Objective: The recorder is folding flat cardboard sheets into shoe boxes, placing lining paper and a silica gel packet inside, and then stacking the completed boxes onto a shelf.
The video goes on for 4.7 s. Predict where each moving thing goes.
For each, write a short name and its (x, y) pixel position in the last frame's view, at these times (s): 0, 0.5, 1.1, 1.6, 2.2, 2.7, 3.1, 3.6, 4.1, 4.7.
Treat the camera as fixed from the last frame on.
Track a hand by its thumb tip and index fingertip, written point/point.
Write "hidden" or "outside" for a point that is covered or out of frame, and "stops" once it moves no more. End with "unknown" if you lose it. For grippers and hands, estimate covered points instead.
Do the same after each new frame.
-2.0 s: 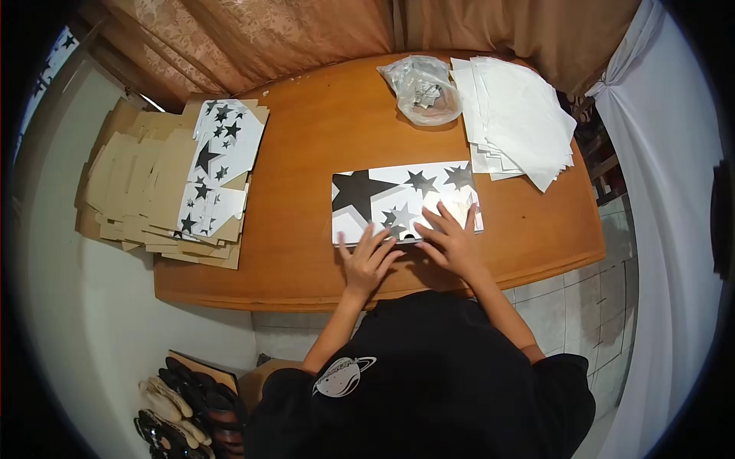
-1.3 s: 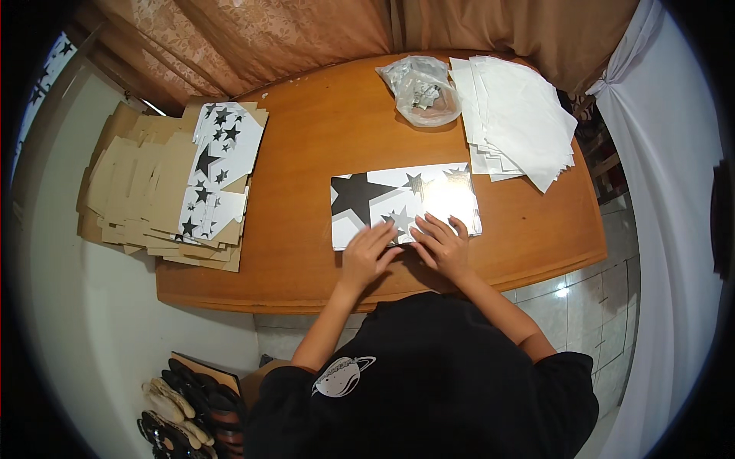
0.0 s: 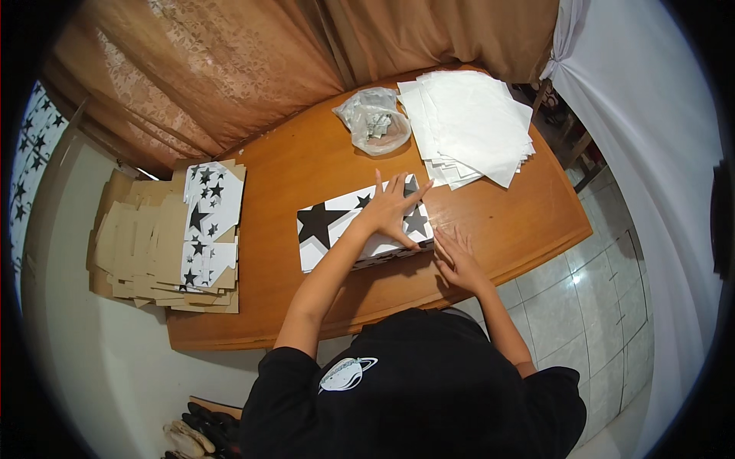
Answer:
star-patterned shoe box: (365, 224) (326, 258) (139, 431) hidden hidden hidden hidden hidden hidden hidden
left hand: (414, 252)/(431, 183) (348, 301)/(307, 189) (194, 446)/(135, 426) unknown
right hand: (438, 264)/(438, 232) (383, 192)/(323, 199) (167, 346)/(133, 366) unknown

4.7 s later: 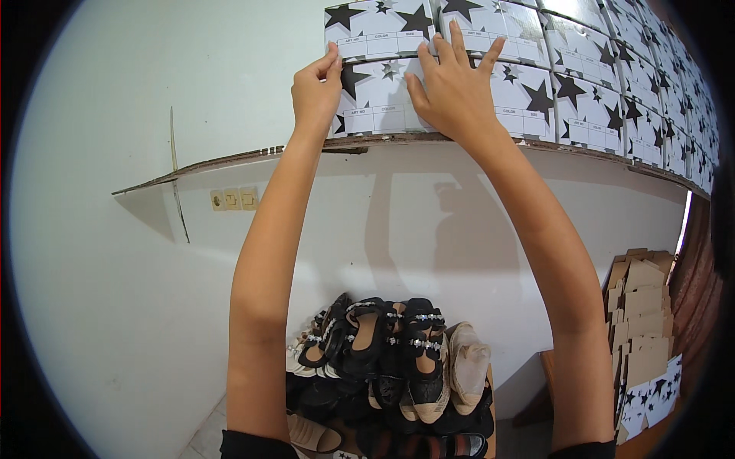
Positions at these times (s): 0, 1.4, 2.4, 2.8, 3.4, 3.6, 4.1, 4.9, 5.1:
star-patterned shoe box: (378, 30) (358, 22) hidden hidden hidden hidden hidden hidden hidden
star-patterned shoe box: (649, 383) (649, 383) (654, 389) (652, 409) hidden hidden hidden hidden hidden
left hand: (340, 57)/(338, 51) (565, 410)/(581, 384) (593, 450)/(608, 426) (610, 440)/(606, 421) unknown
right hand: (416, 74)/(427, 49) (567, 411)/(583, 391) (600, 440)/(616, 423) unknown

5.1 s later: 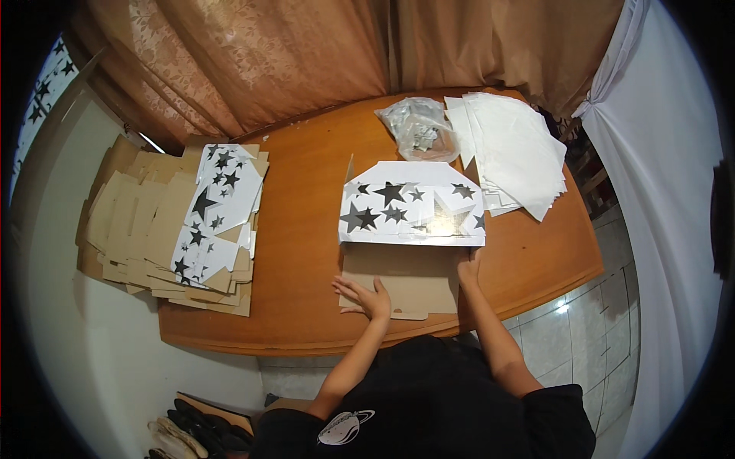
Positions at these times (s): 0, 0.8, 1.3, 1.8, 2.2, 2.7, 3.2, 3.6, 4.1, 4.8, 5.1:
star-patterned shoe box: (410, 229) (433, 237) (420, 244) (421, 243) (419, 241) (419, 233) (429, 233) (417, 233) (417, 236) (419, 247) (419, 246)
left hand: (376, 278)/(336, 279) (372, 260)/(354, 252) (355, 276)/(339, 255) (345, 268)/(344, 256) (364, 274)/(347, 261) (357, 255)/(346, 252) (375, 274)/(356, 264) (375, 293)/(355, 287) (375, 287)/(356, 288) (376, 287)/(342, 269) (384, 290)/(353, 280)
right hand: (455, 254)/(466, 232) (483, 227)/(480, 217) (482, 238)/(490, 206) (478, 233)/(479, 215) (479, 241)/(480, 220) (480, 222)/(478, 209) (490, 235)/(496, 212) (475, 256)/(479, 235) (472, 254)/(479, 228) (479, 255)/(477, 244) (477, 252)/(475, 242)

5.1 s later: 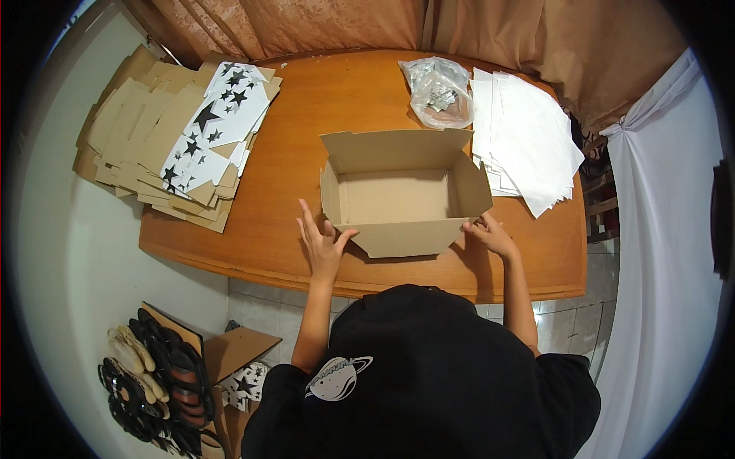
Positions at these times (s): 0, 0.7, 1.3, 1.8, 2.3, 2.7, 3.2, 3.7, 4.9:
left hand: (359, 234)/(327, 213) (358, 232)/(310, 203) (358, 231)/(304, 206) (357, 233)/(334, 201) (367, 233)/(360, 209) (376, 230)/(365, 213) (411, 209)/(408, 185) (411, 208)/(409, 185) (368, 259)/(358, 216)
right hand: (463, 225)/(464, 215) (432, 155)/(448, 117) (450, 203)/(449, 182) (451, 200)/(452, 185) (467, 199)/(461, 184) (474, 210)/(499, 186) (416, 232)/(434, 201) (414, 224)/(435, 199) (451, 251)/(453, 219)

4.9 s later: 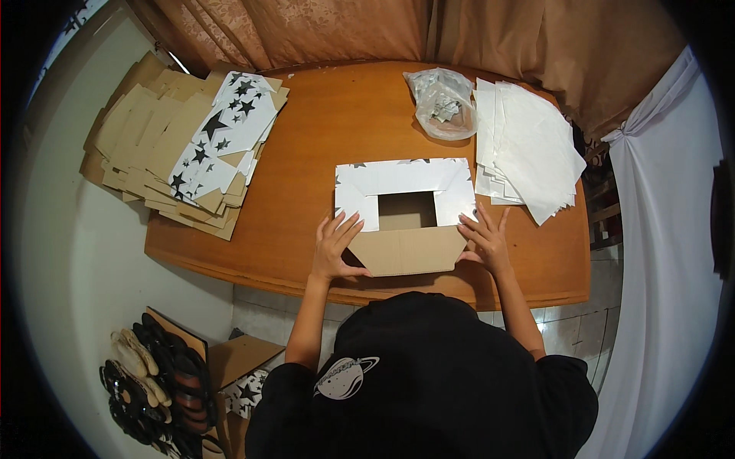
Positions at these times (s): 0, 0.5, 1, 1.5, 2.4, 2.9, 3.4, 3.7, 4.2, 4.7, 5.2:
star-patterned shoe box: (405, 210) (404, 202) (405, 199) (404, 200) (408, 197) (448, 183) (418, 175) (401, 193) (410, 203) (408, 195) (408, 195)
left hand: (374, 267)/(364, 225) (370, 224)/(358, 207) (383, 234)/(368, 219) (419, 217)/(410, 189) (445, 234)/(478, 196) (493, 185)/(497, 141) (338, 190)/(357, 161) (327, 187)/(329, 159) (365, 197)/(345, 180) (498, 211)/(505, 187) (497, 202)/(503, 180)
right hand: (455, 259)/(457, 227) (448, 213)/(456, 192) (427, 231)/(435, 210) (430, 225)/(438, 200) (471, 241)/(484, 218) (466, 230)/(500, 200) (436, 249)/(446, 206) (426, 249)/(423, 223) (438, 250)/(436, 236) (517, 215)/(525, 200) (525, 210)/(528, 207)

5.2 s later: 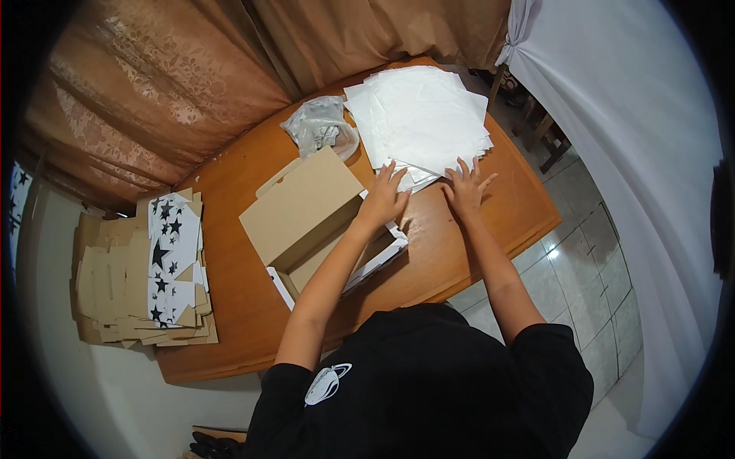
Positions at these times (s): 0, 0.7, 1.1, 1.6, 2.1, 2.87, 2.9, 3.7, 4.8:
white lining paper sheet: (427, 119) (423, 179) (412, 204) (420, 220) (338, 179) (302, 231) (301, 231) (318, 239) (329, 249)
left hand: (410, 195)/(405, 171) (385, 152)/(378, 161) (408, 196)/(393, 191) (415, 213)/(411, 205) (279, 154)/(260, 147) (269, 228)/(261, 220) (270, 228)/(261, 220) (337, 261)/(312, 234) unknown
right hand: (448, 182)/(449, 178) (441, 234)/(440, 238) (432, 217)/(433, 222) (439, 225)/(439, 236) (410, 236)/(409, 246) (382, 266)/(381, 263) (380, 263)/(379, 260) (359, 241)/(333, 216) (390, 269)/(359, 260)

